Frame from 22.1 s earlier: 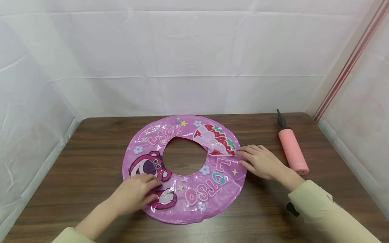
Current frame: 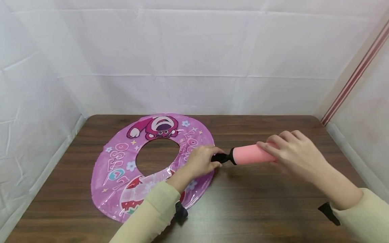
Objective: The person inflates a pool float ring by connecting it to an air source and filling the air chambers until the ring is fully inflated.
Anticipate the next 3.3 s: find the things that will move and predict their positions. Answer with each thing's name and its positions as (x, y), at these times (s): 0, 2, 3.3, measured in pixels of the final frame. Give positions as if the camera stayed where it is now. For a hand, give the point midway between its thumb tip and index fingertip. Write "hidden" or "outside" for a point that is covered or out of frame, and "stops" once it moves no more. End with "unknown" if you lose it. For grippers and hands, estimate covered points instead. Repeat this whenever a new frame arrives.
pink hand pump with black nozzle: (249, 155) (277, 147) (287, 149)
right hand: (258, 150) (292, 140) (309, 140)

